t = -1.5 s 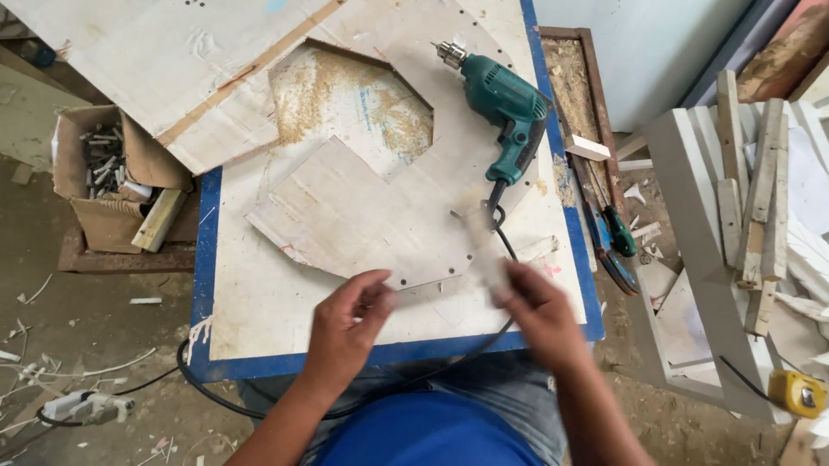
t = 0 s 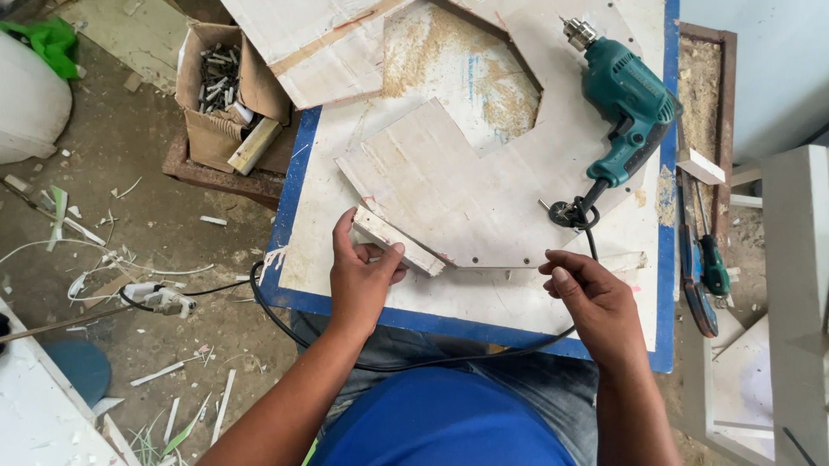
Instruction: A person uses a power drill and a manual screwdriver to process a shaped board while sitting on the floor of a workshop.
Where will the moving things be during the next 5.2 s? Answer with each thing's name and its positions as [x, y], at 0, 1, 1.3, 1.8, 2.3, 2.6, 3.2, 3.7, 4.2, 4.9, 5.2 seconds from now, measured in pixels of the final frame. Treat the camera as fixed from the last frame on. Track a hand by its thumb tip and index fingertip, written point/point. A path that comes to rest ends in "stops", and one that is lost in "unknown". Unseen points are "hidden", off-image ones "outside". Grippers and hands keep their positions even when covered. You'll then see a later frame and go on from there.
short pale wooden block: [398, 242] [400, 245] [404, 249] [408, 264] [410, 266] [409, 266] [441, 280] [453, 254] [403, 246] [411, 261] [415, 255]
left hand: [398, 248]/[351, 212] [400, 249]/[352, 214] [407, 255]/[354, 217] [411, 270]/[362, 229] [412, 270]/[365, 233] [412, 268]/[367, 233] [416, 255]/[407, 251] [472, 284]/[438, 243] [409, 261]/[401, 235] [414, 259]/[393, 236] [408, 259]/[392, 240]
right hand: [557, 271]/[550, 255] [471, 310]/[470, 286] [463, 312]/[465, 276] [461, 317]/[461, 285] [461, 319]/[461, 286] [461, 320]/[462, 285] [459, 305]/[470, 278] [461, 252]/[473, 244] [454, 297]/[453, 262] stops

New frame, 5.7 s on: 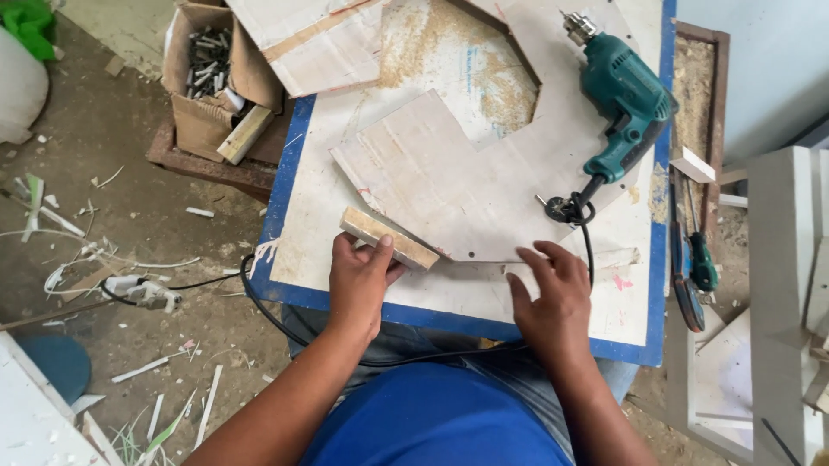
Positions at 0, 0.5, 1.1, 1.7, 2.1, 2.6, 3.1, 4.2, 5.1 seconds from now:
short pale wooden block: [389, 238] [409, 232] [405, 235] [398, 234] [413, 225] [414, 223] [414, 226] [418, 227] [422, 218]
left hand: [385, 238]/[362, 229] [398, 220]/[384, 223] [391, 225]/[386, 219] [391, 230]/[380, 222] [430, 230]/[429, 209] [455, 246]/[454, 217] [456, 246]/[466, 230] [446, 238]/[436, 222] [462, 233]/[458, 204]
right hand: [511, 272]/[518, 250] [461, 262]/[446, 230] [483, 259]/[470, 226] [487, 254]/[477, 215] [488, 250]/[477, 211] [490, 250]/[478, 211] stops

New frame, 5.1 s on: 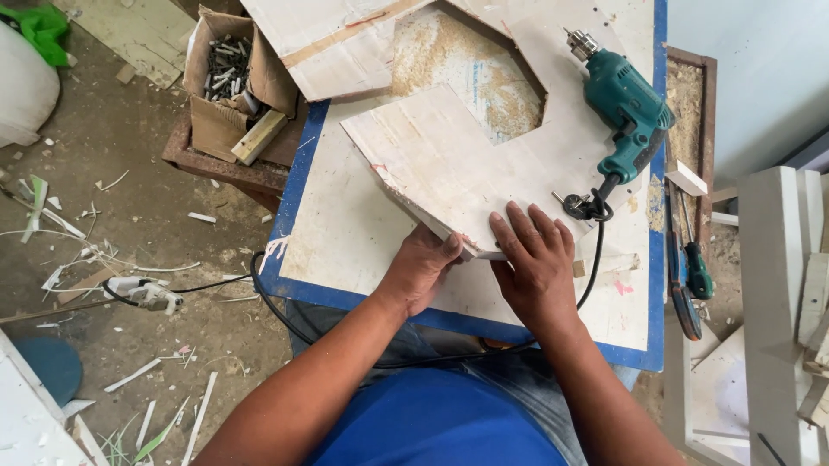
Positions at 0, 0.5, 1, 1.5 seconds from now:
left hand: [466, 236]/[460, 210] [475, 251]/[467, 214] [481, 250]/[461, 205] [474, 250]/[470, 214]

